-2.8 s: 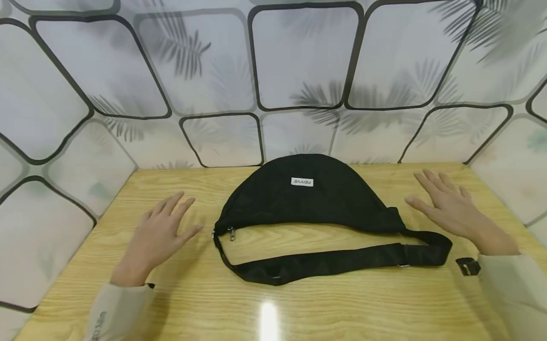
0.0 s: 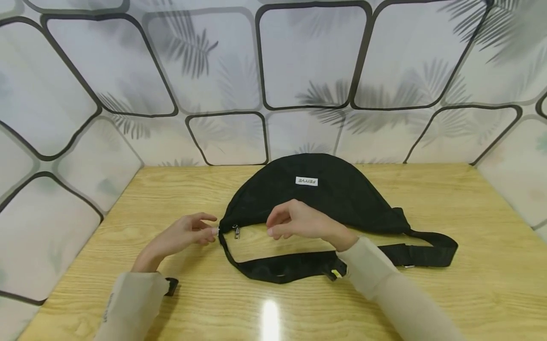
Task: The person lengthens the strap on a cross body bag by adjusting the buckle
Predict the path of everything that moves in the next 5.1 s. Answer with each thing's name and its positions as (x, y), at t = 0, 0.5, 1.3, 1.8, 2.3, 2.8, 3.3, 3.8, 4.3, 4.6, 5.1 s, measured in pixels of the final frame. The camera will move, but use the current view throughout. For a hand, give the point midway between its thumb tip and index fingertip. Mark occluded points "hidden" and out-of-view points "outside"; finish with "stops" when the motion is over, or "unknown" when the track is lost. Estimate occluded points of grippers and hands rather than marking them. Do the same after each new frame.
left hand: (219, 225) (223, 224) (228, 222) (231, 219) (229, 221) (229, 222) (232, 225) (236, 224) (238, 221) stops
right hand: (268, 231) (252, 242) (238, 258) (251, 239) (256, 227) (248, 223) (245, 227) (247, 227) (249, 223) stops

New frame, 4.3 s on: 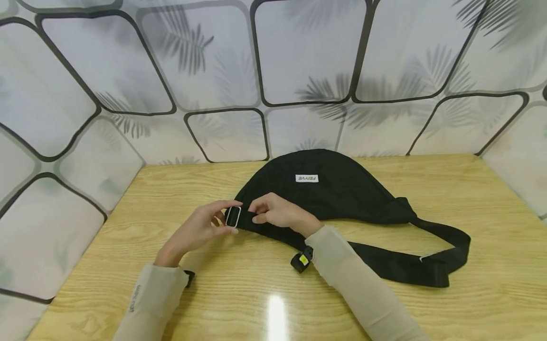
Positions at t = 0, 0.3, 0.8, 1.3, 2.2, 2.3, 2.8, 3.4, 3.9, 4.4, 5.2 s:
right hand: (251, 220) (248, 220) (252, 219) (256, 218) (263, 218) (264, 218) (250, 215) (267, 220) (251, 214) (265, 218) (247, 211)

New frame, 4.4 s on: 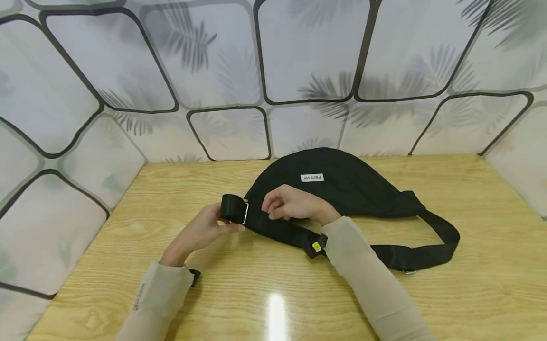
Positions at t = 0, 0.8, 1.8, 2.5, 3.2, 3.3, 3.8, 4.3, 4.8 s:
right hand: (266, 216) (248, 208) (243, 213) (257, 212) (273, 215) (274, 215) (286, 215) (295, 214) (307, 212)

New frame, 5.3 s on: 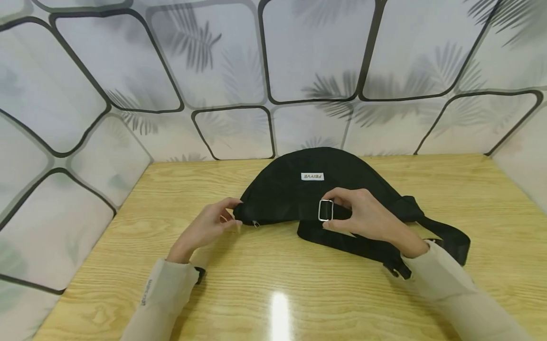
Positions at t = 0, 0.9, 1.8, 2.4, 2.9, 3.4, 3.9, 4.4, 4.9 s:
left hand: (242, 213) (295, 208) (318, 212) (321, 213) (319, 204) (320, 207) (326, 211) (323, 204) (323, 205)

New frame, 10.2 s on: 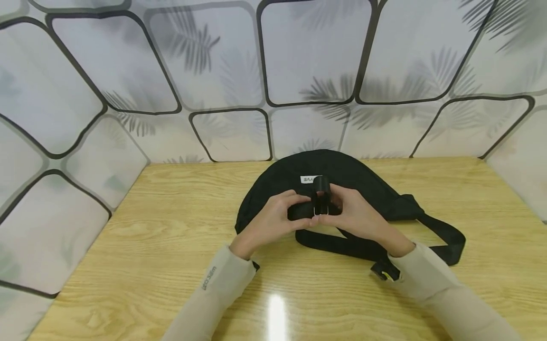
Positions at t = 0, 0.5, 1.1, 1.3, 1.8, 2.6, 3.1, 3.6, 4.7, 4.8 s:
left hand: (313, 211) (314, 213) (312, 213) (311, 214) (308, 215) (300, 215) (308, 208) (328, 207) (330, 202) (331, 202)
right hand: (312, 207) (321, 208) (349, 208) (353, 206) (358, 208) (365, 209) (361, 207) (351, 203) (347, 197) (347, 200)

